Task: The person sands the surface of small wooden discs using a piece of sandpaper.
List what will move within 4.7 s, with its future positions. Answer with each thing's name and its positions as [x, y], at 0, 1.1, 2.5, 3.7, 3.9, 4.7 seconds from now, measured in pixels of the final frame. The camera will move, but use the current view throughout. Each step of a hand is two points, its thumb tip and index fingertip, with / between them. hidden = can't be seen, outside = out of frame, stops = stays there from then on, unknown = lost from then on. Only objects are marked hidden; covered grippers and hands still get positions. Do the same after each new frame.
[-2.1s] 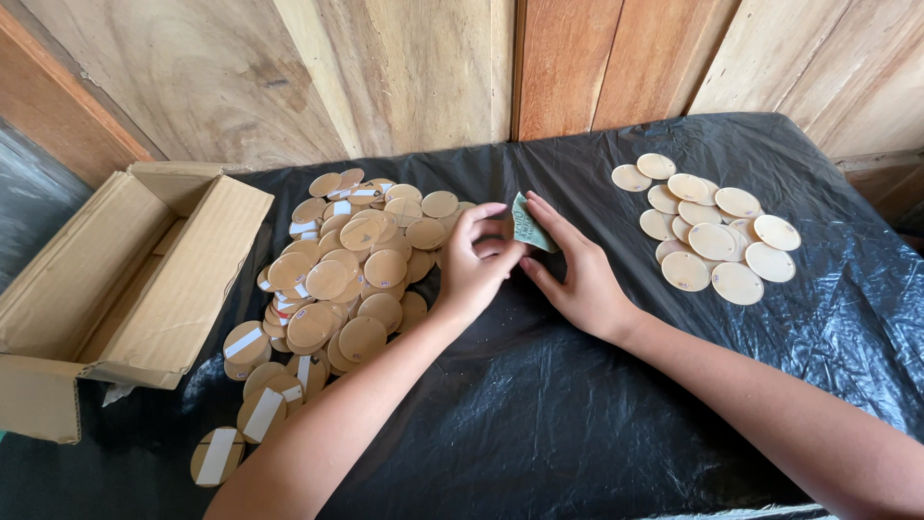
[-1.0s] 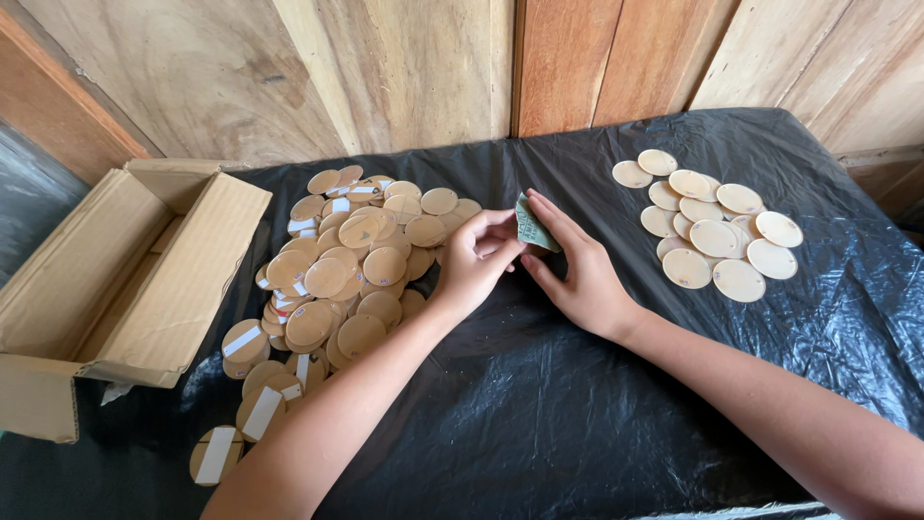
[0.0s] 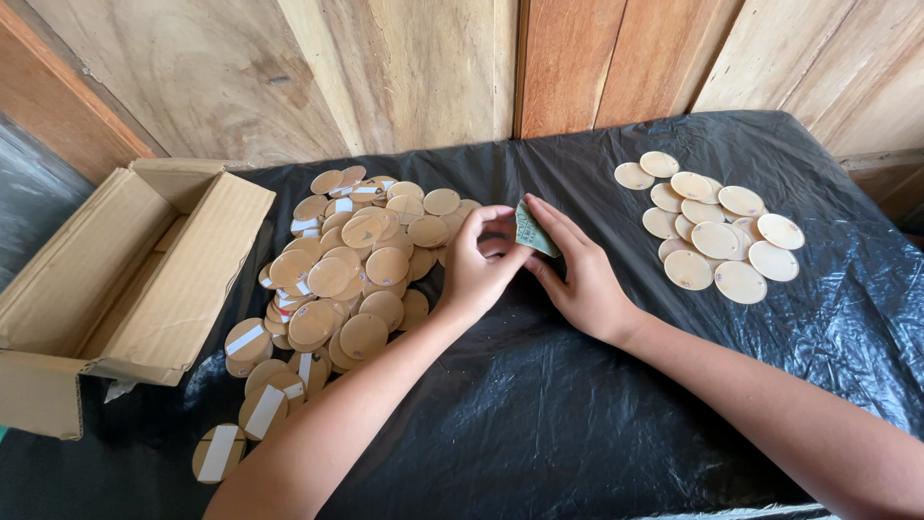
folded piece of sandpaper: [533, 231] [526, 235] [516, 244] [532, 239] stops
small wooden disc: [510, 235] [503, 225] [498, 210] [514, 244] hidden hidden
left hand: [529, 239]/[509, 208] [519, 233]/[513, 210] [496, 216]/[484, 206] [530, 242]/[528, 227] [520, 236]/[515, 218] [525, 240]/[516, 206]

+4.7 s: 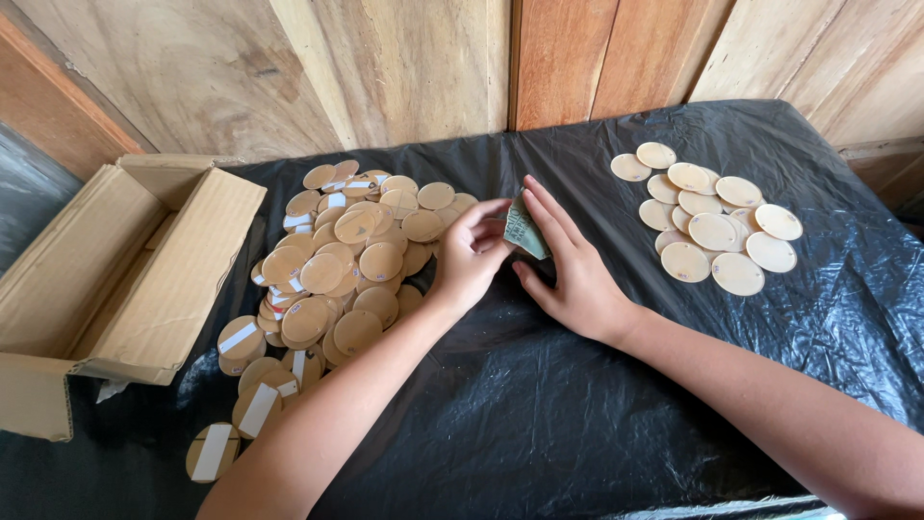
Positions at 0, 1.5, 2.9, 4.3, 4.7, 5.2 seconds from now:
small wooden disc: hidden [500, 196] [494, 204] [496, 205] [496, 226] hidden
left hand: [521, 235]/[511, 200] [495, 217]/[486, 202] [495, 216]/[483, 197] [491, 211]/[482, 199] [507, 219]/[501, 203] [511, 236]/[499, 198]

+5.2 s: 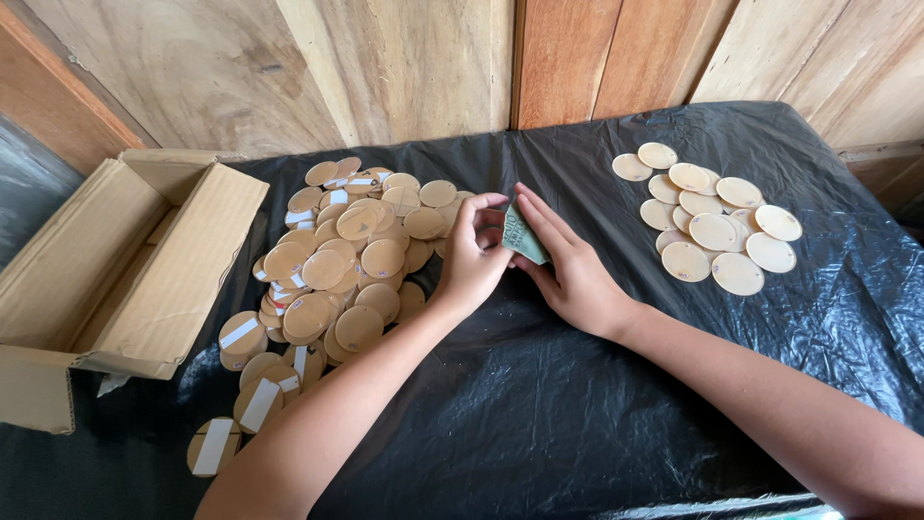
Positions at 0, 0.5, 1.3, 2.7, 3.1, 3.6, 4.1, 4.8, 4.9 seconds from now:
folded piece of sandpaper: [521, 235] [516, 239] [531, 223] [519, 238] [530, 238] [568, 198] [720, 128] [760, 138] [730, 136]
small wooden disc: hidden hidden hidden [498, 221] [514, 224] [536, 228] [664, 153] [723, 164] [723, 164]
left hand: [511, 234]/[499, 196] [511, 216]/[501, 210] [530, 241]/[510, 201] [499, 215]/[498, 202] [507, 243]/[508, 210] [522, 221]/[500, 209] [522, 225]/[509, 208] [525, 234]/[522, 221] [515, 227]/[518, 222]
right hand: [516, 258]/[516, 195] [510, 266]/[514, 197] [523, 252]/[532, 183] [510, 270]/[517, 197] [519, 261]/[524, 196] [538, 215]/[550, 184] [670, 144]/[700, 129] [746, 141]/[765, 128] [728, 139]/[727, 128]

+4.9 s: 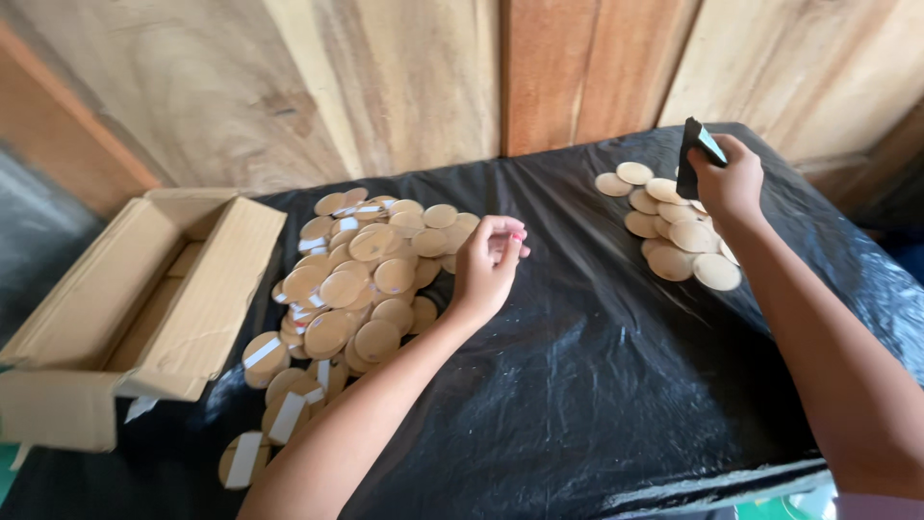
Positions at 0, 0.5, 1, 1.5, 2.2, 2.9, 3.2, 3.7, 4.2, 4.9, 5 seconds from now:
folded piece of sandpaper: [697, 152] [571, 222] [572, 224] [561, 232] [544, 242] [532, 253] [539, 252] [545, 247] [542, 245] stops
small wooden disc: [429, 243] [430, 242] [437, 231] [520, 224] [520, 241] [501, 225] [505, 225] [509, 234] [513, 235] [512, 238] [517, 247]
left hand: [518, 236]/[520, 232] [438, 247]/[427, 220] [435, 227]/[435, 211] [528, 233]/[519, 210] [534, 252]/[520, 224] [499, 235]/[487, 220] [500, 234]/[491, 218] [508, 238]/[493, 223] [512, 240]/[500, 221] [505, 236]/[499, 223] [522, 246]/[520, 234]
right hand: [696, 154]/[694, 145] [553, 213]/[560, 199] [559, 219]/[563, 203] [555, 229]/[550, 200] [548, 265]/[532, 212] [550, 270]/[524, 221] [569, 266]/[525, 218] [554, 234]/[532, 207] [551, 246]/[526, 202] [537, 256]/[522, 210] [524, 267]/[523, 209]

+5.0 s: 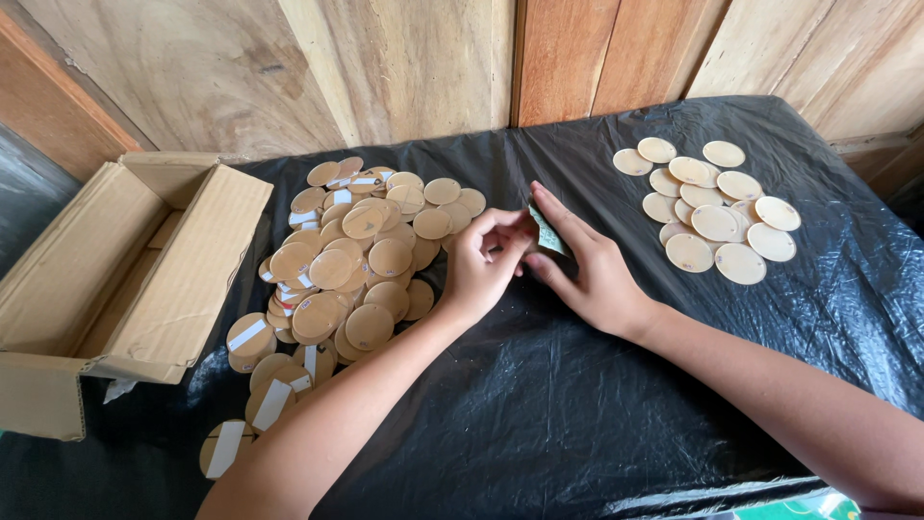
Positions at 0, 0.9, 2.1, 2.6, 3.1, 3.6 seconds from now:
small wooden disc: [524, 231] [541, 255] [545, 251] [518, 228] [523, 243] hidden
left hand: [530, 232]/[528, 218] [535, 237]/[535, 224] [540, 239]/[539, 223] [529, 239]/[510, 199] [539, 245]/[537, 226] [520, 224]/[519, 213]
right hand: [531, 258]/[534, 192] [527, 268]/[535, 194] [525, 267]/[536, 190] [531, 264]/[540, 186] [527, 272]/[540, 186] [521, 279]/[534, 191]

